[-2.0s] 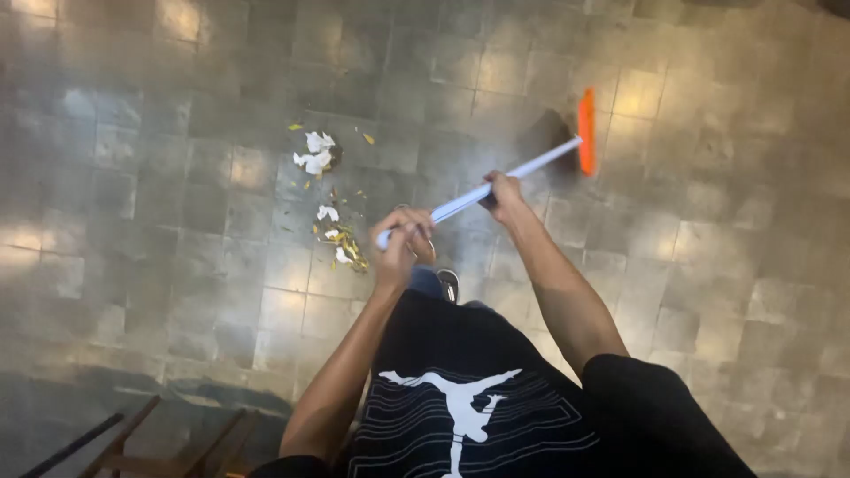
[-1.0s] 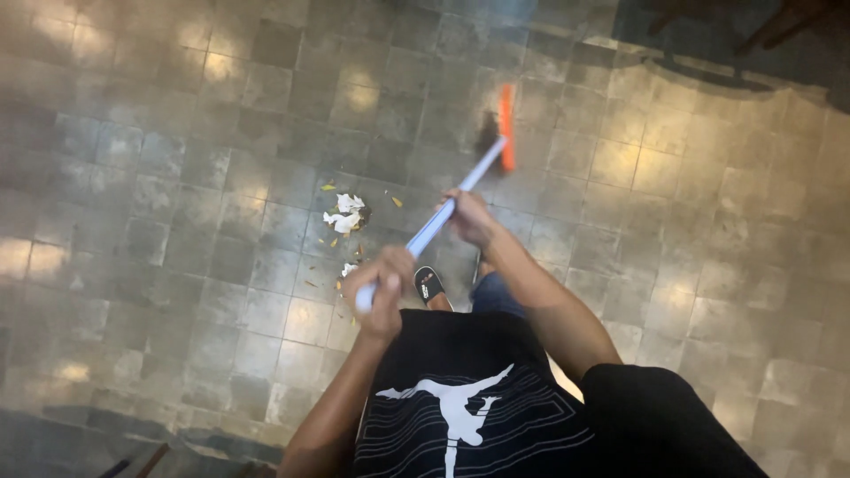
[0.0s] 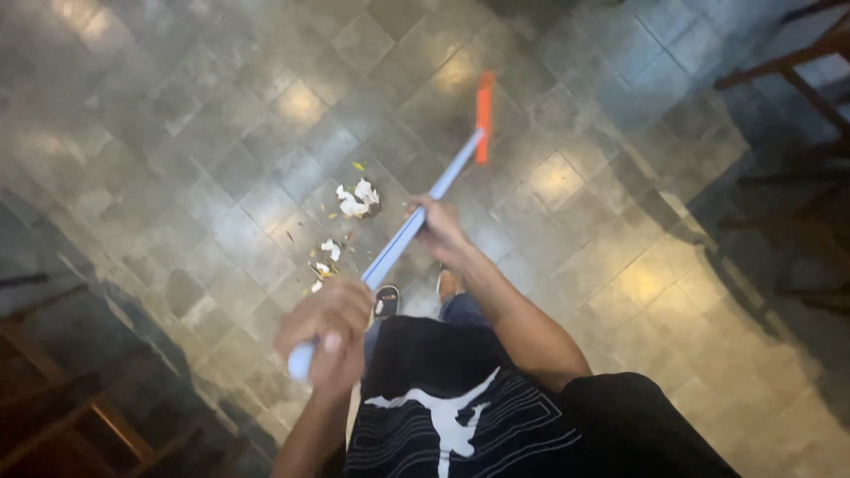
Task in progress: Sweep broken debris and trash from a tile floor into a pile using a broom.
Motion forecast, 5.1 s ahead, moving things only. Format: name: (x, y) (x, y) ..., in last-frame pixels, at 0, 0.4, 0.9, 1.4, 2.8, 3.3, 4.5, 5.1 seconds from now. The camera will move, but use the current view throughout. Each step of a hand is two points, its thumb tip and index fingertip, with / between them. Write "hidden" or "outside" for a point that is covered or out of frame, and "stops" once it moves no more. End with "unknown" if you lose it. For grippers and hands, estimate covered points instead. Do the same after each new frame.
broom with orange head and pale blue handle: (441, 186) (450, 178) (323, 233) (398, 318) (447, 187) (458, 297) (325, 40) (373, 129)
left hand: (341, 331)/(346, 335) (356, 250)/(362, 262) (331, 396)/(339, 400) (387, 473)/(391, 468) (485, 229)/(440, 242) (462, 275)/(428, 291) (351, 56)/(331, 55) (396, 140)/(380, 147)
right hand: (414, 196)/(413, 201) (426, 191)/(427, 194) (333, 234)/(338, 234) (391, 286)/(397, 289) (411, 167)/(443, 160) (426, 234)/(446, 232) outside outside

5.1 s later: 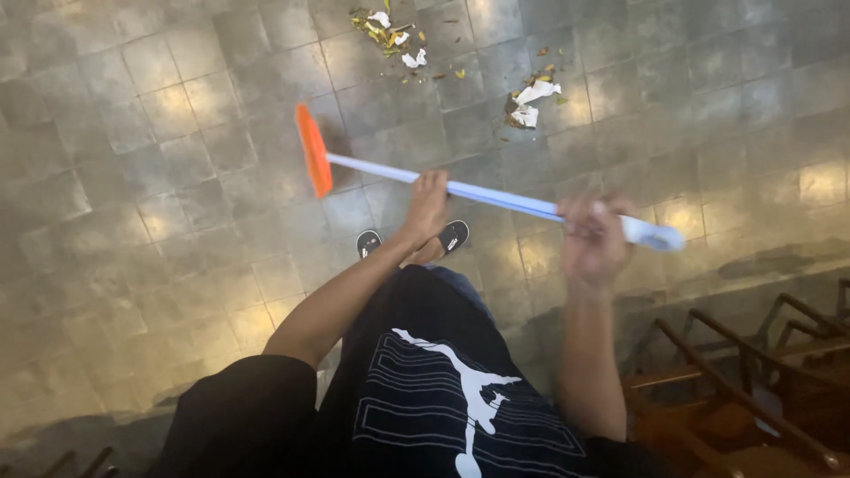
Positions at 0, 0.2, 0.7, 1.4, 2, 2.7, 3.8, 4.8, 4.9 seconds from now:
broom with orange head and pale blue handle: (458, 189) (489, 205) (594, 198) (368, 120) (471, 17) (290, 5) outside outside outside
crumpled white paper and leaf debris: (460, 69) (460, 69) (460, 69) (460, 69) outside (534, 21) stops
left hand: (450, 198)/(452, 181) (483, 205)/(482, 191) (586, 205)/(589, 186) (379, 138)/(378, 121) (497, 63)/(499, 43) (314, 50)/(315, 25) outside outside outside
right hand: (601, 211)/(605, 222) (565, 223)/(576, 238) (722, 288)/(734, 309) (443, 113)/(446, 121) (507, 21)/(516, 42) outside outside outside outside

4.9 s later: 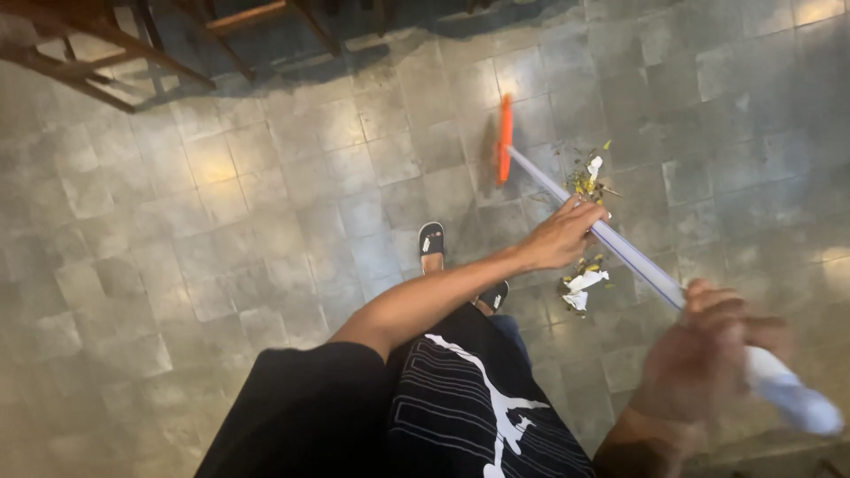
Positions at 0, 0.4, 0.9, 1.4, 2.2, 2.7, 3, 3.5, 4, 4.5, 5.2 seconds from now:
broom with orange head and pale blue handle: (600, 230) (462, 162) (576, 190) (593, 177) (750, 107) (715, 112) (772, 131) outside outside outside (614, 146)
left hand: (597, 240)/(604, 222) (451, 168)/(458, 152) (562, 196)/(575, 191) (564, 189)/(585, 177) (694, 143)/(710, 130) (642, 138)/(666, 120) (692, 156)/(718, 149) (780, 152)/(809, 141) outside outside (755, 67)/(727, 72)
right hand: (729, 325)/(728, 332) (557, 195)/(553, 195) (604, 238)/(604, 248) (738, 270)/(725, 277) outside outside outside outside outside (804, 15)/(840, 50) (566, 187)/(566, 172)

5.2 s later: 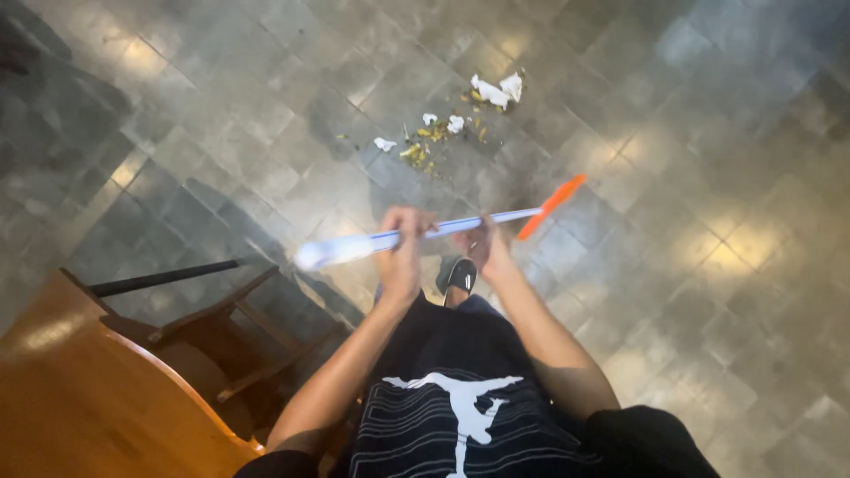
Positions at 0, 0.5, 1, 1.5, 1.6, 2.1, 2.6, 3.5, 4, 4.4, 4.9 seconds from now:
broom with orange head and pale blue handle: (462, 224) (425, 209) (268, 140) (334, 159) (363, 163) (302, 113) (405, 138) outside (514, 53) (438, 3) outside
crumpled white paper and leaf debris: (452, 122) (452, 122) (392, 78) (337, 55) (337, 55) (368, 75) (368, 53) stops
left hand: (405, 215)/(415, 227) (324, 172)/(331, 192) (164, 124)/(164, 160) (146, 121)/(152, 143) (221, 112)/(225, 125) (182, 114)/(176, 136) (270, 96)/(274, 120) outside/(386, 15) outside/(470, 18) outside outside
right hand: (485, 213)/(470, 219) (446, 205)/(443, 208) (303, 136)/(304, 144) (381, 166)/(375, 169) (406, 168)/(402, 174) (337, 115)/(339, 119) (446, 148)/(443, 153) (436, 63)/(437, 74) (515, 79)/(518, 85) (419, 56)/(417, 62) (468, 12)/(468, 24)

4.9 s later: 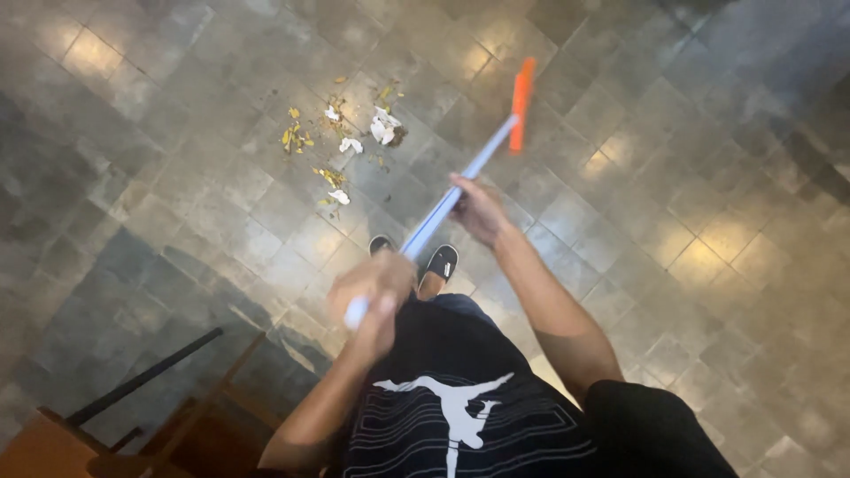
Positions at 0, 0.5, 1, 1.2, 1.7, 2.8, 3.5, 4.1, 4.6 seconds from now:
broom with orange head and pale blue handle: (458, 189) (400, 154) (224, 159) (201, 139) (312, 82) (305, 33) (213, 138) (276, 242) (186, 285)
crumpled white paper and leaf debris: (345, 139) (345, 139) (267, 139) (290, 155) (290, 155) (290, 155) (290, 155) (290, 155) (193, 206)
left hand: (392, 297)/(390, 304) (323, 189)/(321, 207) (179, 192)/(178, 217) (126, 228)/(126, 251) (221, 106)/(234, 127) (196, 51)/(228, 78) (169, 235)/(194, 256) (175, 318)/(193, 335) (203, 350)/(203, 378)
right hand: (453, 176)/(453, 184) (408, 148)/(414, 152) (252, 164)/(258, 166) (249, 160)/(256, 161) (337, 80)/(342, 81) (338, 83)/(341, 85) (262, 169)/(270, 170) (309, 234)/(315, 235) (208, 268)/(219, 266)

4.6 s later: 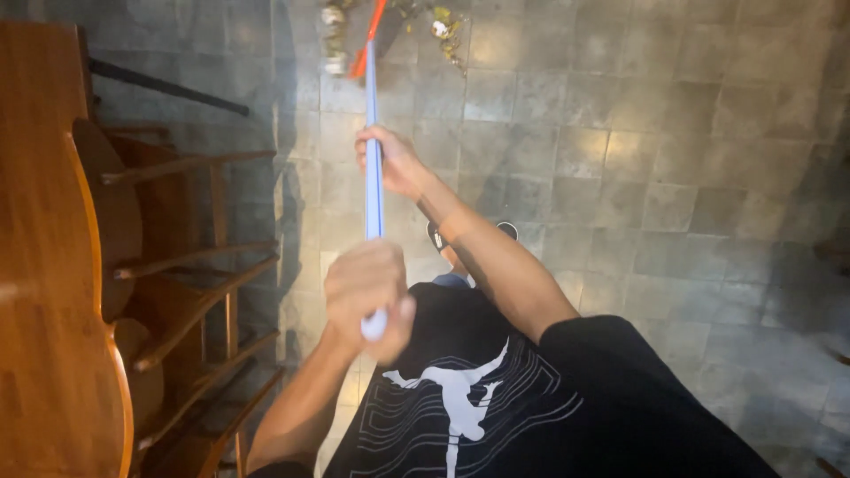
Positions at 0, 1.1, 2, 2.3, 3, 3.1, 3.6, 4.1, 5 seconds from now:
broom with orange head and pale blue handle: (373, 159) (488, 252) (549, 369) (457, 318) (364, 297) (354, 280) (258, 235) (329, 252) (353, 74)
crumpled white paper and leaf debris: (365, 33) (302, 25) stops
left hand: (408, 292)/(383, 309) (450, 307)/(438, 321) (505, 392)/(496, 401) (408, 398)/(401, 408) (212, 368)/(217, 375) (209, 301)/(212, 312) (198, 362)/(182, 370) (142, 385)/(156, 385) (261, 203)/(249, 214)
right hand: (362, 129)/(370, 138) (462, 227)/(463, 234) (546, 332)/(545, 337) (447, 273)/(449, 281) (390, 257)/(393, 265) (387, 248)/(384, 253) (286, 192)/(291, 200) (371, 217)/(368, 224) (361, 88)/(361, 99)

